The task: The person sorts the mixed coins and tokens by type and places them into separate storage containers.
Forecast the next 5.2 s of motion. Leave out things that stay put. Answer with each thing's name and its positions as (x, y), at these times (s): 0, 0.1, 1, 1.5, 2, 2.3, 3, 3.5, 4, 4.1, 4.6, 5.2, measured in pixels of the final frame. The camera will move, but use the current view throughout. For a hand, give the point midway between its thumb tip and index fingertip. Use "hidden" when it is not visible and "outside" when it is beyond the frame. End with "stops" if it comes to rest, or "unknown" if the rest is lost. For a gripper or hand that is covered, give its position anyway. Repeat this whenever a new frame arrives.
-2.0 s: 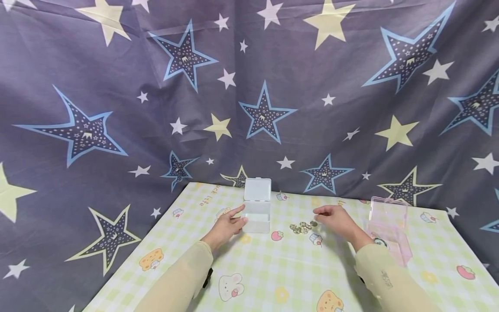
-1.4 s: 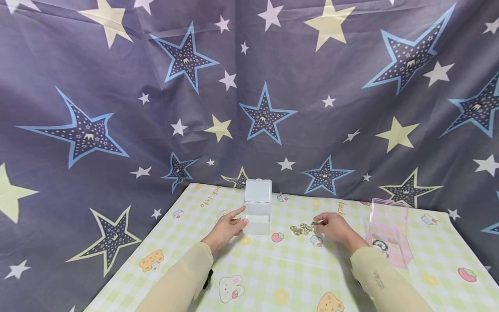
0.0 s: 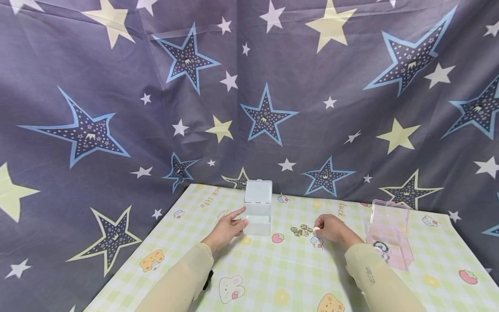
small gold coin: (316, 228) (316, 228) (318, 226) (307, 218) (295, 218) (288, 218) (268, 221) (267, 218) hidden hidden hidden hidden
right hand: (309, 230) (310, 229) (310, 224) (301, 214) (288, 215) (282, 215) (263, 219) (261, 217) (277, 209) (284, 209) (293, 226) (289, 232)

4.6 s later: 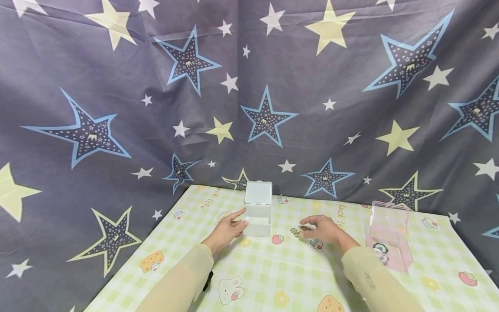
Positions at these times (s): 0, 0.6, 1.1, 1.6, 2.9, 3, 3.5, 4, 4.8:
small gold coin: (297, 235) (296, 233) (296, 232) (293, 226) (272, 218) (272, 218) (271, 219) hidden hidden
right hand: (293, 227) (289, 233) (289, 234) (287, 224) (268, 214) (267, 214) (265, 216) (267, 216) (295, 215)

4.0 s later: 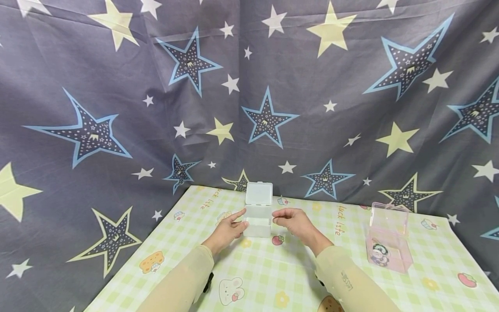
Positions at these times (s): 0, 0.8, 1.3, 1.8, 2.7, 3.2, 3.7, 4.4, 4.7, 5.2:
small gold coin: hidden (303, 229) (303, 230) (303, 232) (300, 228) (286, 222) (275, 221) hidden hidden hidden
right hand: (268, 216) (295, 216) (298, 230) (296, 234) (293, 225) (281, 217) (269, 216) (276, 216) (285, 225) (286, 232)

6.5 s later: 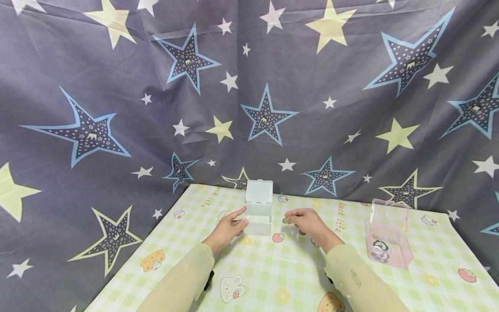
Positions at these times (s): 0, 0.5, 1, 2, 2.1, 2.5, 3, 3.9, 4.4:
small gold coin: (285, 220) (277, 214) (274, 215) hidden hidden hidden hidden hidden hidden
right hand: (280, 216) (273, 209) (270, 210) (298, 212) (300, 217) (298, 225) (298, 228) (303, 222) (301, 217)

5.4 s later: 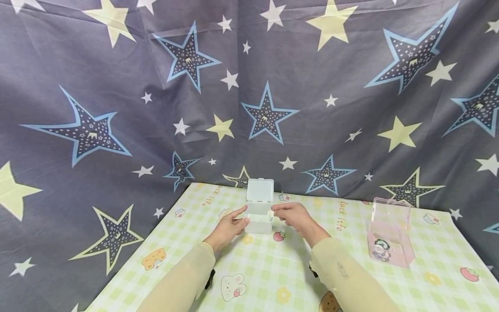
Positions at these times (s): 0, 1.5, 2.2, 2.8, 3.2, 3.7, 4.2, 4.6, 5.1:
small gold coin: (305, 227) (305, 227) (306, 228) (306, 228) (307, 228) (306, 226) (306, 224) (292, 214) (270, 215)
right hand: (267, 210) (298, 219) (298, 227) (299, 228) (300, 228) (299, 226) (299, 224) (287, 212) (266, 212)

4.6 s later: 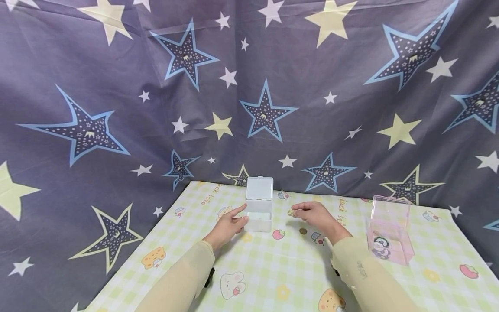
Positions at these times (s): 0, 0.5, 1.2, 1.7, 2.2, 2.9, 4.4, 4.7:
small gold coin: (291, 212) (270, 213) (271, 214) hidden hidden hidden hidden hidden
right hand: (286, 210) (265, 210) (265, 210) (265, 210) (273, 213) (295, 230) (296, 231) (289, 223)

